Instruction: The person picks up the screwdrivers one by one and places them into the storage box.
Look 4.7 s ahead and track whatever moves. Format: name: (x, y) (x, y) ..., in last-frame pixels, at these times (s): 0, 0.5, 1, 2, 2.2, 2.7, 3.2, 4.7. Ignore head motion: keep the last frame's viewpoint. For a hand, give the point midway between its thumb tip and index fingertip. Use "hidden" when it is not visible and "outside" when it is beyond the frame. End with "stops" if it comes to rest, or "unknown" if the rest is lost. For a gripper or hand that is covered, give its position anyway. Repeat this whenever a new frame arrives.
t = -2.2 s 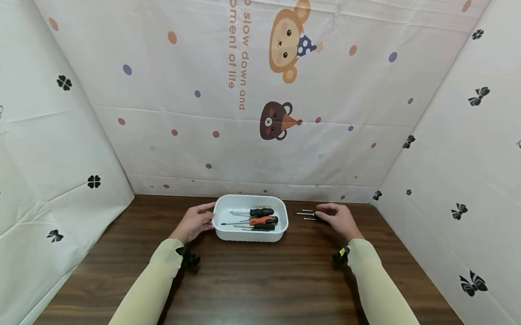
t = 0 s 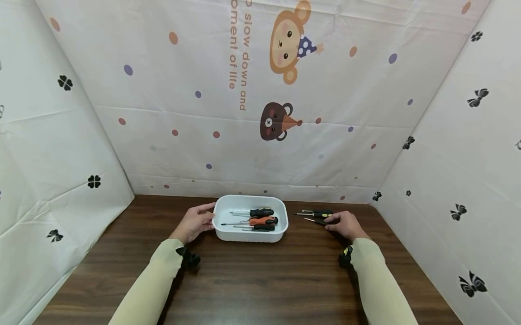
small black screwdriver: (319, 223) (319, 222) (319, 222) (317, 223) (317, 221) (314, 214) (302, 207) (262, 212)
right hand: (328, 228) (327, 228) (328, 228) (326, 228) (325, 227) (324, 220) (310, 211) (272, 215)

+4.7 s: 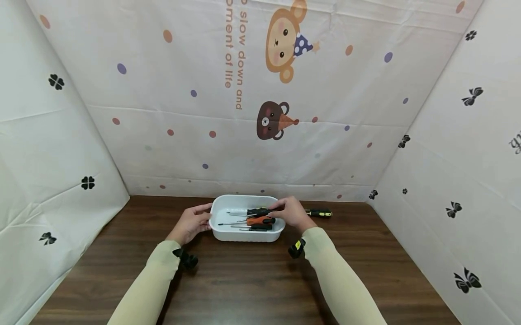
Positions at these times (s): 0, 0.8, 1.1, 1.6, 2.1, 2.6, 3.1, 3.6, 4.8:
small black screwdriver: (260, 211) (252, 213) (250, 215) stops
right hand: (270, 215) (264, 217) (262, 217) (261, 217) (261, 217) (263, 215) (269, 211) (282, 206) (318, 209)

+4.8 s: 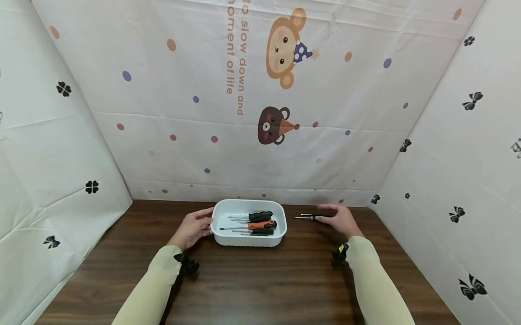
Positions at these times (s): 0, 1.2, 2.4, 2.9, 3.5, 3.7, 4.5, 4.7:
black and yellow screwdriver: (313, 218) (315, 218) (315, 218) (315, 218) (314, 213) (311, 209) (300, 207) (295, 209)
right hand: (319, 214) (324, 221) (326, 225) (326, 224) (325, 217) (324, 214) (313, 212) (308, 214)

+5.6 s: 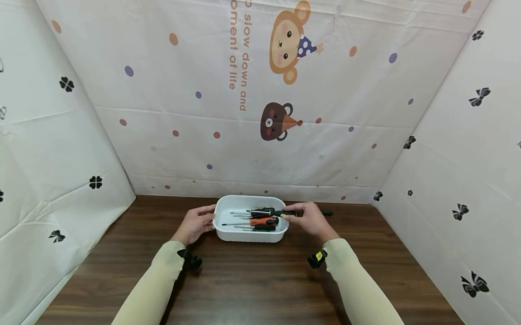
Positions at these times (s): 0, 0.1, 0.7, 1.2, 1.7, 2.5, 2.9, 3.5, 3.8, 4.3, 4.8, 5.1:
black and yellow screwdriver: (274, 213) (273, 213) (264, 214) (260, 217) (257, 219) (254, 222) stops
right hand: (285, 216) (283, 216) (275, 217) (271, 220) (267, 221) (265, 224) (265, 227) (266, 227) (267, 226) (270, 219) (281, 212) (291, 208)

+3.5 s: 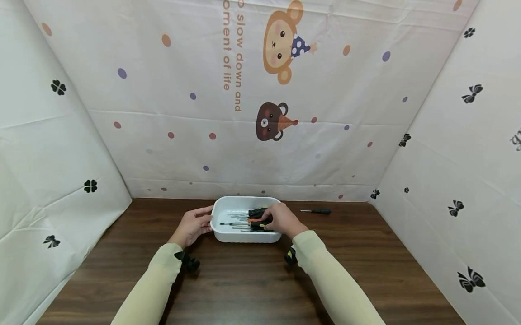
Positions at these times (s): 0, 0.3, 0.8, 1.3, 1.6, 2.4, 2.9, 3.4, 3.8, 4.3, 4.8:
right hand: (264, 228) (265, 226) (267, 219) (278, 212) (289, 208) (311, 204) (318, 207) (319, 211) (322, 213) stops

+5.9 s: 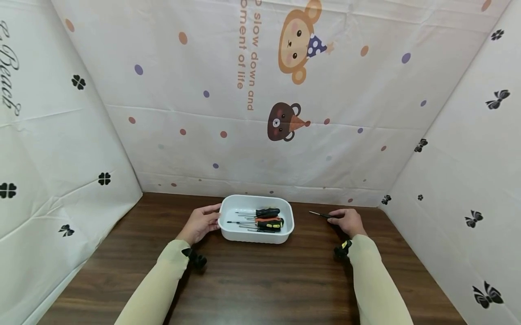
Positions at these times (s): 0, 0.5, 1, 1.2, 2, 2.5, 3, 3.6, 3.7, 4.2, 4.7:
slim black screwdriver: (324, 216) (318, 209) (309, 205) (306, 205) (286, 206) (277, 209) (268, 212) (262, 215) (261, 216) (258, 218) (258, 219)
right hand: (332, 220) (326, 214) (316, 210) (312, 209) (294, 208) (286, 210) (279, 214) (272, 216) (271, 217) stops

